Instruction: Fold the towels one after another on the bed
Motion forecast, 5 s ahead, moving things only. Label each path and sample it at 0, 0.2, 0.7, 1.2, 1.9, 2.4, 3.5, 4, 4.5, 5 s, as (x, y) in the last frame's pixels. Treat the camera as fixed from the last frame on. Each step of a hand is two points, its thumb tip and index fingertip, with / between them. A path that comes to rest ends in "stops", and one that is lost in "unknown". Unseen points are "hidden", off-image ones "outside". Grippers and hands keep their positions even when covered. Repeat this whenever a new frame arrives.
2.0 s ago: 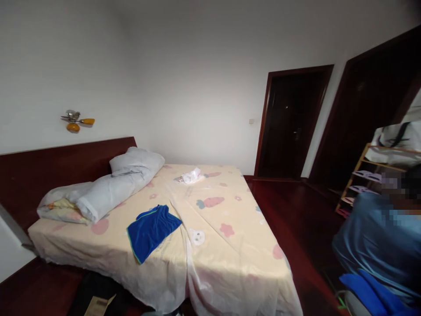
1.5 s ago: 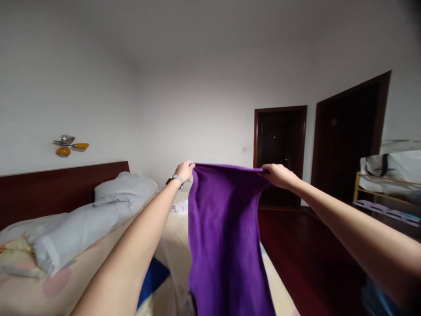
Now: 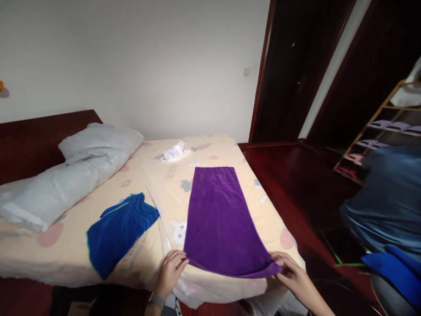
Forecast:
purple towel: (222, 221) (221, 214) (219, 212) (220, 215) (221, 214) (221, 212) (220, 207) (220, 207) (221, 211) (221, 213)
left hand: (187, 259)/(188, 261) (184, 250)/(187, 249) (185, 242)/(187, 244) (188, 246)/(187, 252) (188, 244)/(188, 248) (183, 244)/(185, 243) (184, 250)/(188, 244) (182, 247)/(186, 243) (185, 245)/(186, 246) (188, 243)/(189, 241)
right hand: (274, 270)/(277, 274) (270, 259)/(269, 257) (266, 247)/(267, 245) (263, 249)/(269, 254) (263, 247)/(266, 248) (264, 247)/(265, 246) (267, 253)/(264, 252) (264, 249)/(264, 247) (271, 248)/(270, 245) (262, 247)/(266, 249)

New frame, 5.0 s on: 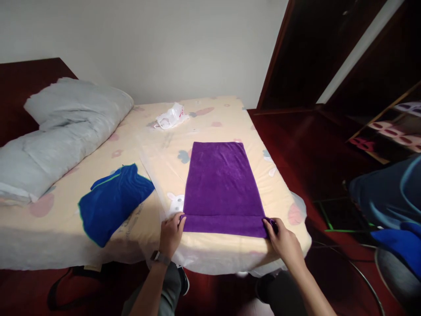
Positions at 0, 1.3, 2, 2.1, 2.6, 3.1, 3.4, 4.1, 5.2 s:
purple towel: (222, 187) (222, 186) (221, 178) (221, 180) (223, 194) (222, 193) (222, 192) (223, 187) (224, 198)
left hand: (184, 218)/(185, 215) (186, 224)/(193, 216) (184, 210)/(184, 208) (183, 212)/(183, 210) (187, 221)/(187, 224) (185, 219)/(184, 216) (193, 232)/(199, 220) (185, 213)/(186, 210) (186, 221)/(185, 226)
right hand: (264, 222)/(267, 223) (267, 230)/(262, 220) (266, 218)/(265, 213) (268, 220)/(265, 215) (268, 223)/(268, 228) (268, 220)/(271, 215) (254, 238)/(246, 221) (260, 226)/(260, 214) (266, 224)/(270, 223)

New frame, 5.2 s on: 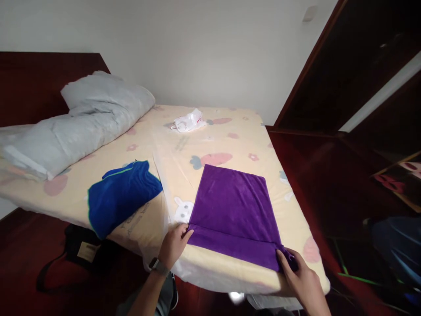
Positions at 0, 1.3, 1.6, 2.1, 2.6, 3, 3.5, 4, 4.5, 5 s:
purple towel: (235, 213) (234, 213) (235, 210) (235, 207) (237, 217) (235, 219) (234, 218) (234, 222) (236, 213) (239, 223)
left hand: (192, 229)/(190, 234) (188, 237)/(198, 224) (193, 223)/(192, 217) (189, 229)/(196, 222) (194, 227)/(184, 239) (191, 224)/(185, 234) (191, 225)/(186, 236) unknown
right hand: (279, 252)/(281, 251) (278, 262)/(274, 246) (280, 257)/(277, 243) (284, 249)/(277, 242) (285, 249)/(282, 250) (283, 252)/(281, 250) (283, 244)/(282, 247) (287, 265)/(284, 251) (284, 249)/(281, 241) (288, 250)/(286, 247)

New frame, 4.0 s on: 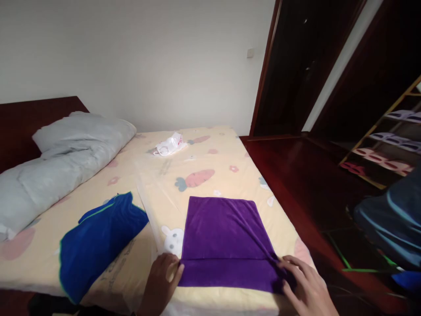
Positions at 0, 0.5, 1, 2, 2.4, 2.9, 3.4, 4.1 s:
purple towel: (226, 242) (225, 232) (230, 243) (228, 234) (231, 256) (229, 254) (231, 250) (237, 251)
right hand: (283, 280)/(278, 264) (277, 261)/(274, 253) (281, 261)/(280, 258) (277, 261)/(275, 250) (283, 272)/(277, 261) (274, 285)/(266, 261) (286, 272)/(278, 258) (276, 257)/(282, 255)

